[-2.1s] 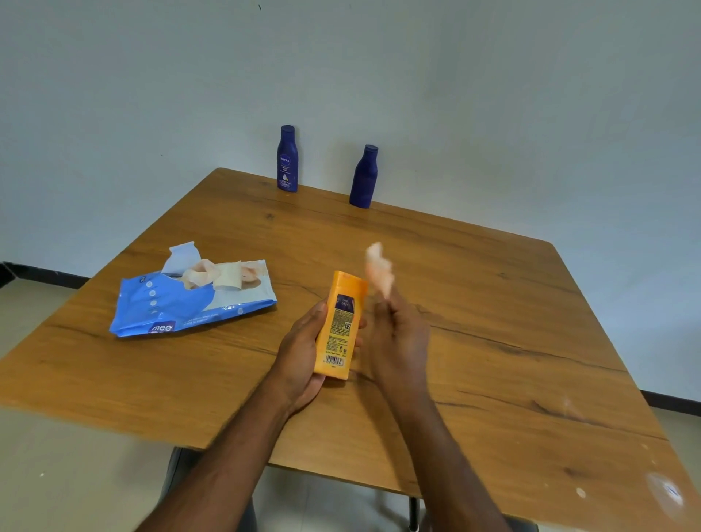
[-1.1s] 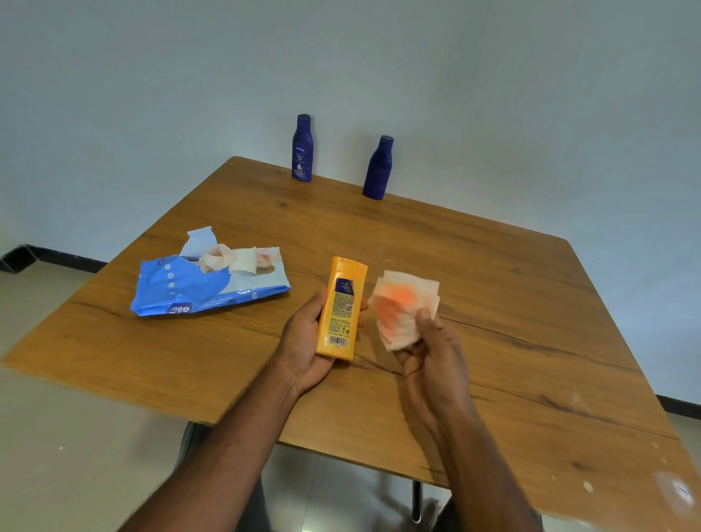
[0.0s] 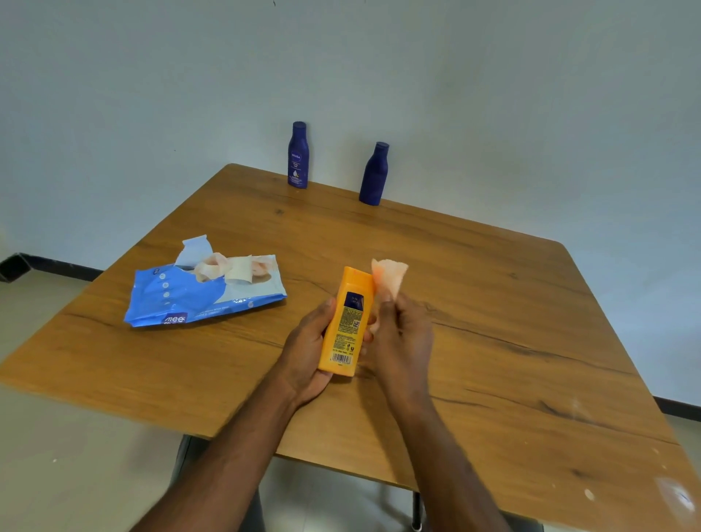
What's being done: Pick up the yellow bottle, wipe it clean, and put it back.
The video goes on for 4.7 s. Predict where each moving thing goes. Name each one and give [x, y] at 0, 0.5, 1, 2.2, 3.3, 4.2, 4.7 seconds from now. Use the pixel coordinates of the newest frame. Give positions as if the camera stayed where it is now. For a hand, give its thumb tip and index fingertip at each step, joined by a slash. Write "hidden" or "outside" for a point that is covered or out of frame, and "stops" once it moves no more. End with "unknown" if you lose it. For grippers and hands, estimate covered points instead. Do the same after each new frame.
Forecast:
yellow lotion bottle: [347, 321] [344, 341] [352, 330] [344, 334] [353, 342] [338, 348] [345, 333]
orange-stained wet wipe: [387, 281] [350, 277] [388, 298] [402, 368] [348, 289] [342, 295] [336, 363]
left hand: [334, 301]/[361, 303] [347, 305]/[365, 294] [364, 313]/[367, 292] [337, 306]/[347, 304] [352, 310]/[368, 299] [341, 308]/[365, 305] [329, 300]/[361, 319]
right hand: [390, 295]/[371, 298] [351, 304]/[351, 273] [396, 303]/[374, 304] [420, 360]/[399, 358] [353, 314]/[354, 281] [345, 323]/[344, 284] [345, 385]/[329, 353]

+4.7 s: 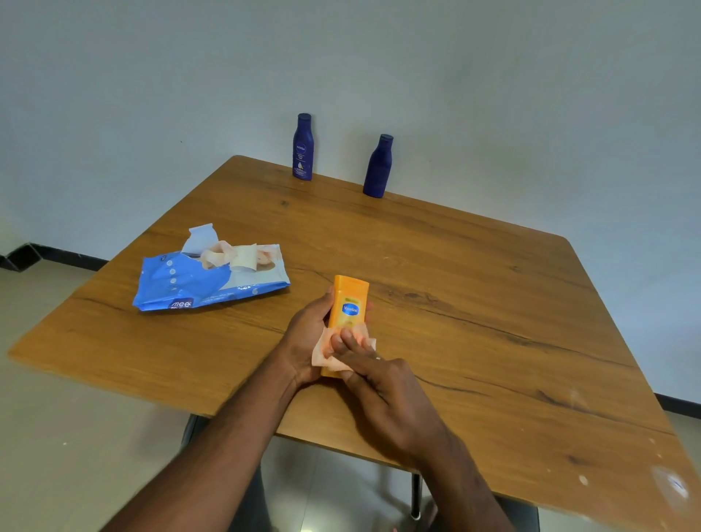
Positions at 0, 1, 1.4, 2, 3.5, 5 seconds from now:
yellow lotion bottle: [347, 321] [343, 342] [352, 334] [348, 338] [347, 334] [354, 323]
orange-stained wet wipe: [337, 348] [345, 288] [368, 288] [358, 284] [356, 292] [341, 360]
left hand: [331, 288]/[363, 307] [348, 306]/[368, 300] [347, 294]/[371, 300] [349, 297]/[370, 297] [352, 297]/[374, 296] [342, 287]/[363, 298]
right hand: [346, 369]/[331, 338] [345, 313]/[340, 279] [375, 309]/[375, 283] [361, 307]/[364, 276] [354, 309]/[371, 274] [347, 386]/[341, 334]

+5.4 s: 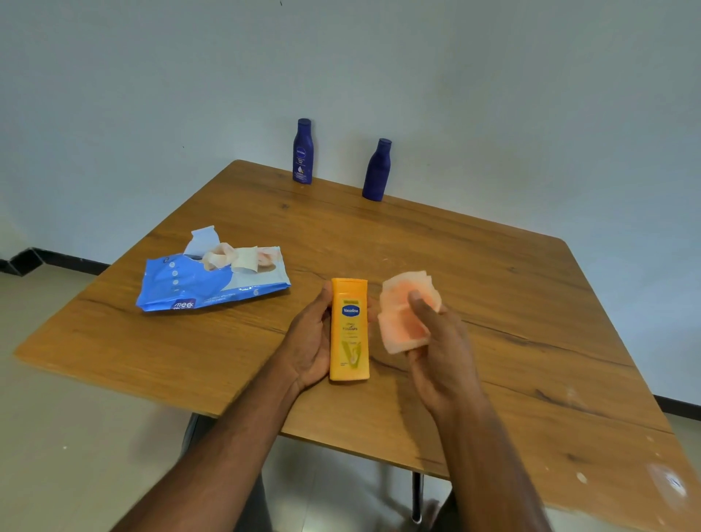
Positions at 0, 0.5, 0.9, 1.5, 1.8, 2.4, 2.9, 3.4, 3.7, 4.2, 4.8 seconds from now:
yellow lotion bottle: [349, 330] [348, 328] [358, 332] [361, 329] [356, 342] [351, 347] [360, 341] [359, 341] [360, 341] [360, 335] [351, 347]
orange-stained wet wipe: [406, 312] [349, 350] [398, 342] [358, 353] [414, 326] [339, 304] [413, 281] [360, 344] [390, 387] [338, 376] [352, 309]
left hand: [333, 286]/[360, 298] [343, 289]/[356, 300] [347, 295]/[343, 284] [352, 292]/[359, 281] [335, 291]/[359, 287] [351, 309]/[369, 298] [344, 299]/[363, 292] [354, 299]/[365, 289] [355, 300]/[366, 288] [348, 298]/[360, 288] [347, 304]/[355, 293]
right hand: [416, 292]/[406, 287] [362, 377]/[347, 339] [386, 337]/[380, 331] [372, 367]/[362, 332] [424, 318]/[415, 308] [353, 328]/[348, 285] [411, 300]/[415, 272] [378, 374]/[369, 323] [398, 388]/[373, 369] [362, 398]/[337, 353] [366, 336]/[358, 290]

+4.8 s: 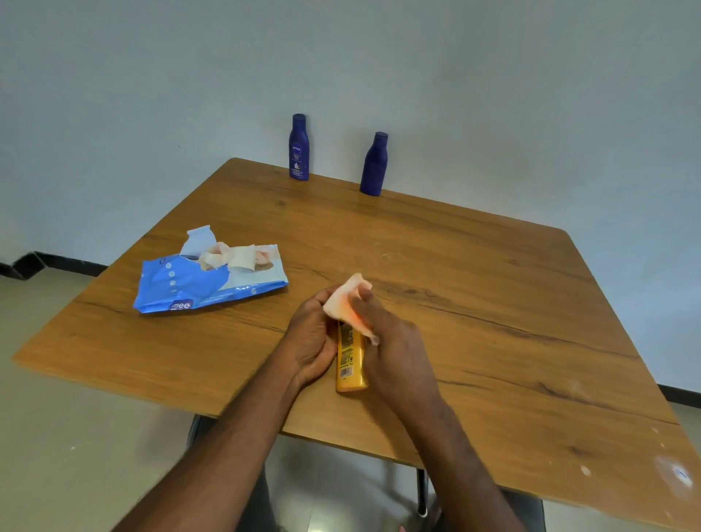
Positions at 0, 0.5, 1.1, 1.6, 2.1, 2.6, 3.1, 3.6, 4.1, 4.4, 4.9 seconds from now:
yellow lotion bottle: [350, 343] [349, 330] [395, 319] [376, 313] [385, 307] [367, 310] [365, 309] [363, 308] [351, 303] [343, 300] [344, 288]
orange-stained wet wipe: [349, 306] [355, 387] [443, 327] [416, 301] [349, 323] [434, 291] [358, 310] [449, 290] [352, 305] [406, 300] [392, 302]
left hand: [345, 301]/[353, 289] [335, 297]/[342, 286] [394, 355]/[400, 291] [381, 322]/[384, 315] [363, 342]/[360, 305] [376, 317]/[379, 314] [362, 334]/[368, 307] [369, 316]/[377, 311] [360, 329]/[369, 310] [351, 293]/[355, 286] [338, 280]/[346, 287]
right hand: [365, 332]/[355, 286] [361, 412]/[353, 365] [413, 329]/[425, 304] [430, 332]/[429, 280] [372, 353]/[359, 302] [434, 301]/[429, 270] [380, 338]/[378, 303] [455, 289]/[447, 275] [371, 330]/[365, 296] [409, 294]/[392, 275] [391, 311]/[399, 267]

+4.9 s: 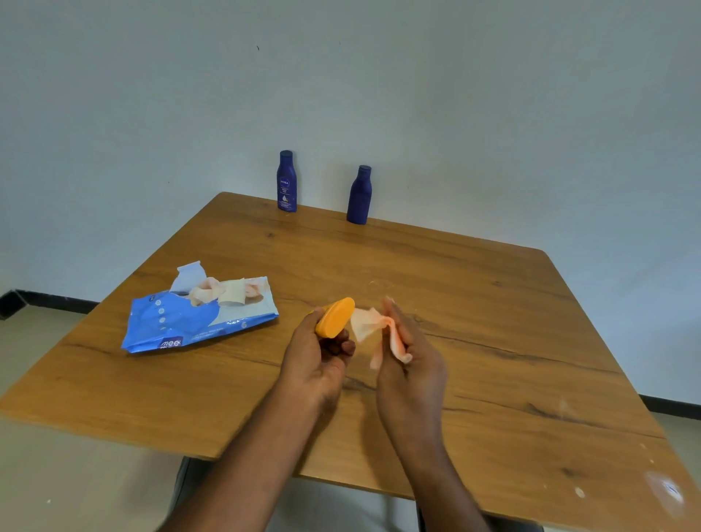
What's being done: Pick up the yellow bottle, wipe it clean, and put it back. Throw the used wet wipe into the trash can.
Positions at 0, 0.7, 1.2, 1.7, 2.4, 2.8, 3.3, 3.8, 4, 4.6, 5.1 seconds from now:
yellow lotion bottle: [334, 319] [330, 316] [369, 298] [425, 299] [474, 228] [492, 218] [494, 218] [496, 217] [496, 217] [496, 217] hidden
orange-stained wet wipe: [380, 331] [395, 352] [416, 320] [465, 282] [519, 257] [518, 251] [513, 246] [507, 245] [487, 248] [274, 243] [105, 263]
left hand: [328, 310]/[336, 317] [333, 303]/[336, 314] [369, 290]/[381, 307] [408, 293]/[405, 263] [477, 232]/[470, 216] [497, 221]/[485, 206] [491, 225]/[481, 211] [474, 237]/[467, 224] [453, 251]/[448, 240] [221, 237]/[201, 242] [74, 254]/[66, 272]
right hand: [380, 341]/[386, 297] [385, 345]/[376, 330] [378, 319]/[397, 309] [430, 285]/[440, 273] [517, 260]/[522, 251] [518, 254]/[522, 249] [516, 248]/[517, 245] [511, 240]/[512, 237] [495, 250]/[490, 240] [277, 227]/[274, 232] [120, 255]/[107, 252]

